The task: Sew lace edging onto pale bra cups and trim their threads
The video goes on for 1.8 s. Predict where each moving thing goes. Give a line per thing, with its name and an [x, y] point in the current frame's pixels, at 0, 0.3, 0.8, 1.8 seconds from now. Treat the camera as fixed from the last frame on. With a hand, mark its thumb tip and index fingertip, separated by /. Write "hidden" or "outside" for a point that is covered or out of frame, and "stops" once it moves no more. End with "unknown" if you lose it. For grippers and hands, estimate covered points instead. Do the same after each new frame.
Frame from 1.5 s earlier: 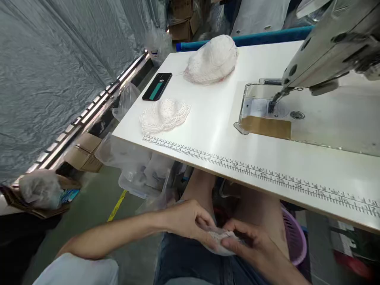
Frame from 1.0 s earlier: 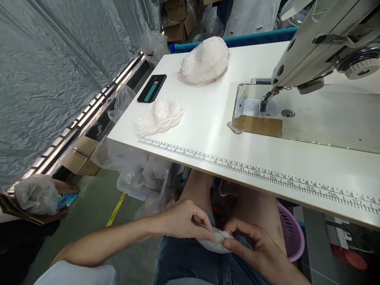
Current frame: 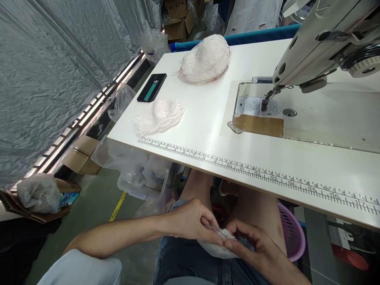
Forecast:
left hand: [227, 247]/[218, 239] [225, 247]/[219, 231] [223, 247]/[220, 238] [227, 245]/[219, 239]

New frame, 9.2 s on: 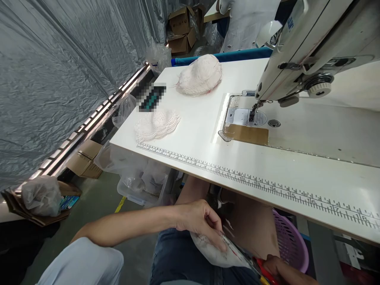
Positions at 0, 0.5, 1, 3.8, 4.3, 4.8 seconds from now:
pale lace bra cup piece: [218, 250] [225, 255] [218, 254] [221, 249] [221, 252] [221, 242]
red and yellow scissors: hidden [264, 259] [246, 248] hidden hidden outside
left hand: [230, 256]/[220, 242] [232, 261]/[224, 249] [232, 260]/[222, 251] [226, 253]/[226, 246] [236, 257]/[229, 243] [236, 249]/[224, 237]

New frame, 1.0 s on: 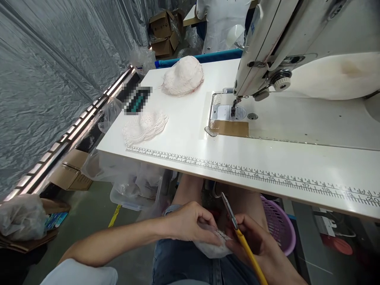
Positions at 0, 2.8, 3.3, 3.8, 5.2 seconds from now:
pale lace bra cup piece: [214, 245] [216, 239] [216, 242] [216, 233] [246, 230]
red and yellow scissors: [240, 235] hidden hidden outside outside
left hand: [226, 248]/[218, 241] [221, 242]/[221, 236] [229, 244]/[223, 232] [229, 236]/[218, 228] [255, 232]/[246, 217]

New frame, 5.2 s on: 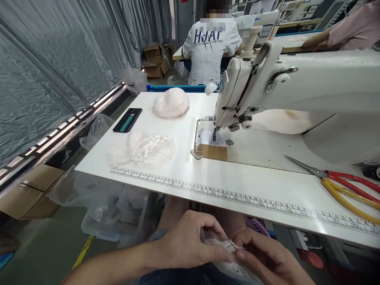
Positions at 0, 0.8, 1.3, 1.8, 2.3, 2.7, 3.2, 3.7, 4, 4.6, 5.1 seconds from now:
pale lace bra cup piece: [229, 258] [222, 260] [224, 260] [223, 270] [224, 266] [221, 267] [221, 284] [225, 276] [228, 283] [223, 277] [220, 272]
left hand: [236, 260]/[228, 242] [233, 264]/[224, 261] [235, 256]/[219, 253] [248, 272]/[227, 263] [242, 269]/[224, 263] [238, 274]/[222, 271] outside/[226, 280] [236, 268]/[221, 270] outside/[223, 280] [236, 284]/[220, 275] [236, 279]/[219, 269]
right hand: [235, 246]/[236, 257] [246, 256]/[252, 275] [302, 274]/[282, 272] [238, 258]/[232, 266] [269, 273]/[261, 261] [243, 267]/outside [291, 280]/[271, 264] [230, 272]/[235, 284] [232, 278]/outside [228, 271]/[231, 277] [231, 276]/outside

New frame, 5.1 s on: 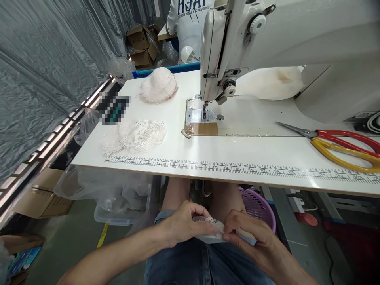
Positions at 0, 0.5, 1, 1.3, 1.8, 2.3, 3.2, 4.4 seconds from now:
pale lace bra cup piece: [214, 231] [214, 232] [216, 234] [216, 236] [217, 231] [196, 211] [195, 132] [201, 127]
left hand: [226, 233]/[213, 230] [224, 233]/[213, 232] [224, 237]/[215, 235] [223, 238]/[218, 237] [220, 240]/[214, 231] [203, 203]/[199, 199] [204, 125]/[200, 120] unknown
right hand: [223, 233]/[227, 240] [223, 225]/[229, 236] [223, 225]/[231, 231] [221, 232]/[219, 237] [216, 222]/[230, 235] [201, 196]/[219, 209] [220, 116]/[208, 124] [215, 121]/[206, 123]

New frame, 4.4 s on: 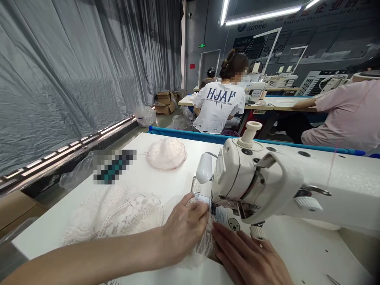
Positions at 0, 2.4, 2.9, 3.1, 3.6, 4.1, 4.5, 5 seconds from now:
pale lace bra cup piece: [131, 218] [121, 278] hidden hidden hidden hidden hidden hidden

